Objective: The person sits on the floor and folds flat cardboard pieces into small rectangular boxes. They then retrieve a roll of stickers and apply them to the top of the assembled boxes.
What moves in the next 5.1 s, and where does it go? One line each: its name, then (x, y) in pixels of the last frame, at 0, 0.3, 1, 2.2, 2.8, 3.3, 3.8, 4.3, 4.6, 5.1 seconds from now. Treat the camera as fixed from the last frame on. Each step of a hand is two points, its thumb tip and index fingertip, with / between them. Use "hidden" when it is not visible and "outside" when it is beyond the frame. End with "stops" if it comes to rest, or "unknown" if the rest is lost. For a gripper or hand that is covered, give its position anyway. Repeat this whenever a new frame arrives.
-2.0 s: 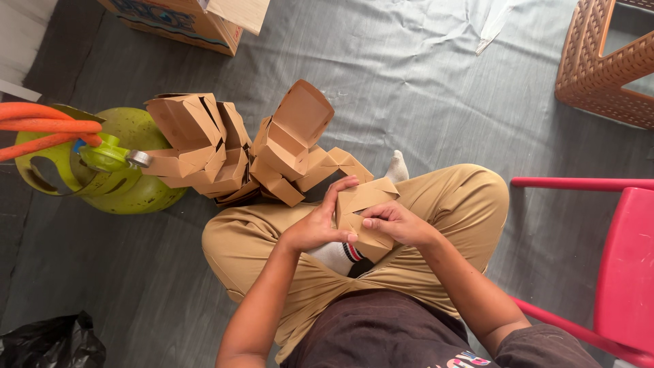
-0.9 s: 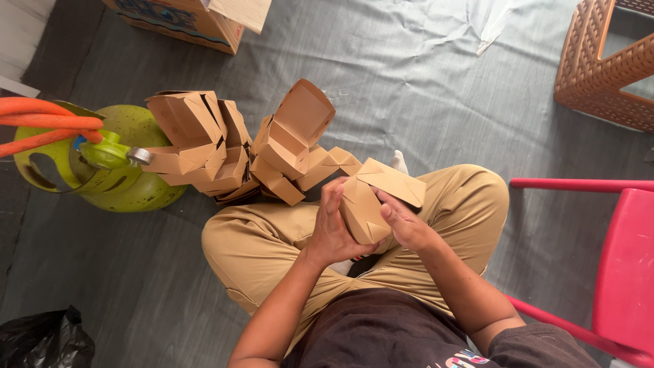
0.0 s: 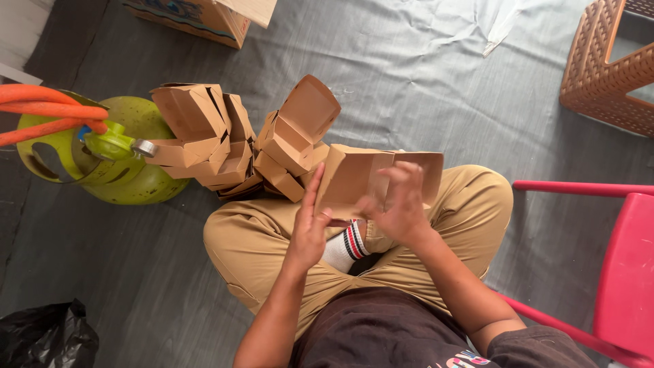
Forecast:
brown cardboard clamshell box: (376, 184) (384, 183) (338, 219) (366, 181) (373, 181) (379, 186) (367, 207) (346, 190) (343, 168) (315, 128)
brown cardboard clamshell box: (318, 160) (318, 160) (318, 160) (318, 160) (318, 160) (318, 160) (318, 160) (318, 160) (332, 162) (347, 164)
left hand: (328, 213)/(322, 165) (318, 207)/(321, 167) (336, 229)/(332, 212) (355, 225)/(352, 189) (358, 222)/(346, 217) (357, 223)/(346, 218) (353, 249)/(342, 170) (327, 199)/(345, 178) (316, 192)/(310, 172) (280, 128)/(277, 92)
right hand: (360, 202)/(386, 172) (354, 214)/(353, 206) (345, 230)/(343, 228) (367, 196)/(360, 186) (381, 222)/(374, 211) (382, 221)/(373, 208) (369, 232)/(360, 221) (354, 206)/(341, 203) (363, 186)/(374, 162) (371, 158)/(372, 139)

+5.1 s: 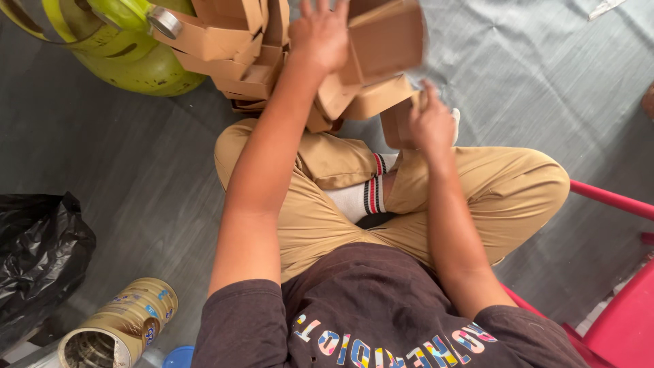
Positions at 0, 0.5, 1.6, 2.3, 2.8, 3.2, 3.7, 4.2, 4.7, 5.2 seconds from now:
brown cardboard clamshell box: (370, 53) (323, 100) hidden hidden hidden hidden hidden hidden hidden hidden
brown cardboard clamshell box: (388, 107) (382, 72) (365, 22) stops
left hand: (328, 41)/outside (326, 64)/(315, 39) (376, 98)/(375, 64) (428, 90)/(384, 97) (566, 67)/(495, 31) outside (433, 18)/outside outside unknown
right hand: (418, 108)/(426, 85) (397, 92)/(391, 87) (401, 28)/outside (496, 120)/(492, 101) (482, 156)/(484, 146) (454, 143)/(457, 137) (434, 141)/(437, 135) unknown

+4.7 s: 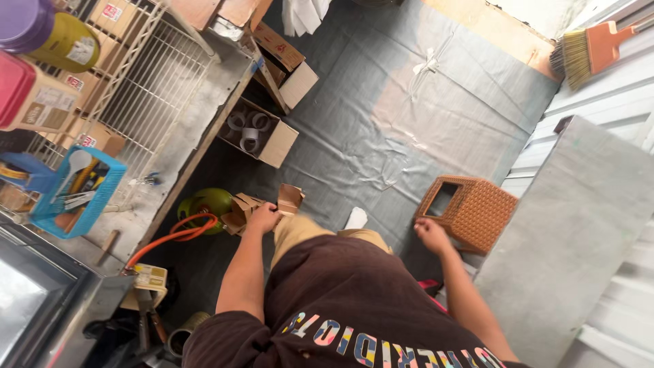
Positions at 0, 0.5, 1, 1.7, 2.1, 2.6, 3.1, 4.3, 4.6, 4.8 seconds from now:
left hand: (286, 209)/(277, 202) (356, 148)/(347, 148) (403, 49)/(395, 50) outside outside (469, 17)/(469, 33) outside outside outside outside
right hand: (405, 214)/(408, 209) (446, 139)/(446, 140) (471, 41)/(467, 44) outside outside outside outside outside outside outside

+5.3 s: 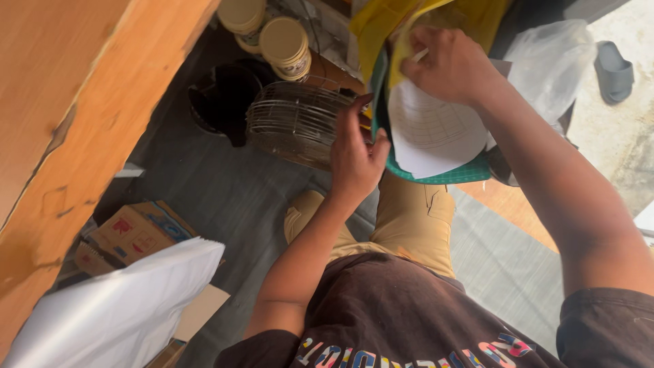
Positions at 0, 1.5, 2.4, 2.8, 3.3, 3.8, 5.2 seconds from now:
sheet of red logo stickers: (434, 123) hidden hidden hidden hidden hidden outside
right hand: (401, 69)/(415, 49) (511, 317)/(413, 230) outside unknown

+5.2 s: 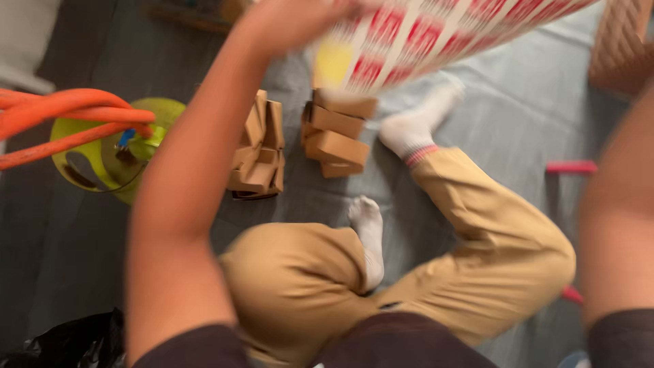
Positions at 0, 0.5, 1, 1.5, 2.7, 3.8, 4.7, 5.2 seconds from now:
brown cardboard clamshell box: (342, 102) (342, 102) (342, 102) (342, 102) (342, 102) (342, 102) (342, 102) (352, 149)
sheet of red logo stickers: (439, 31) (450, 96) (463, 102) (492, 112) (470, 166) (431, 156) (436, 161) (436, 161)
single red logo sticker: hidden hidden hidden hidden hidden hidden (303, 138) (288, 115)
left hand: (355, 18)/(345, 3) (339, 170)/(319, 94) (346, 105)/(352, 109) (410, 109)/(416, 108) (409, 132)/(409, 144) (400, 118)/(387, 107) (303, 144)/(301, 139) (316, 136)/(279, 120)

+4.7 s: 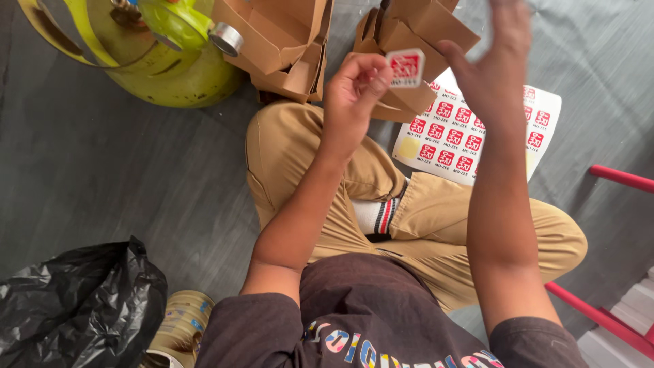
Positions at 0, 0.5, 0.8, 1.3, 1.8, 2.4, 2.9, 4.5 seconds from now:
brown cardboard clamshell box: hidden (427, 14) (427, 14) (427, 14) (427, 14) (427, 14) (427, 14) (555, 121)
brown cardboard clamshell box: (429, 26) (432, 99) (467, 120) (558, 105) (579, 110) (582, 114) (592, 109) (532, 81)
single red logo sticker: (405, 70) (396, 28) (426, 14) (499, 66) (572, 134) (559, 131) (579, 115) (524, 88)
left hand: (396, 77)/(392, 68) (415, 72)/(371, 28) (443, 70)/(404, 30) (482, 84)/(462, 57) (551, 122)/(529, 119) (561, 126)/(514, 109) (528, 187)/(573, 117) (505, 156)/(512, 128)
right hand: (454, 50)/outside (425, 133)/(426, 121) (545, 198)/(489, 119) (555, 151)/(573, 106) (560, 155)/(589, 104) (544, 156)/(577, 111) (583, 142)/(587, 105) (580, 103)/(582, 78)

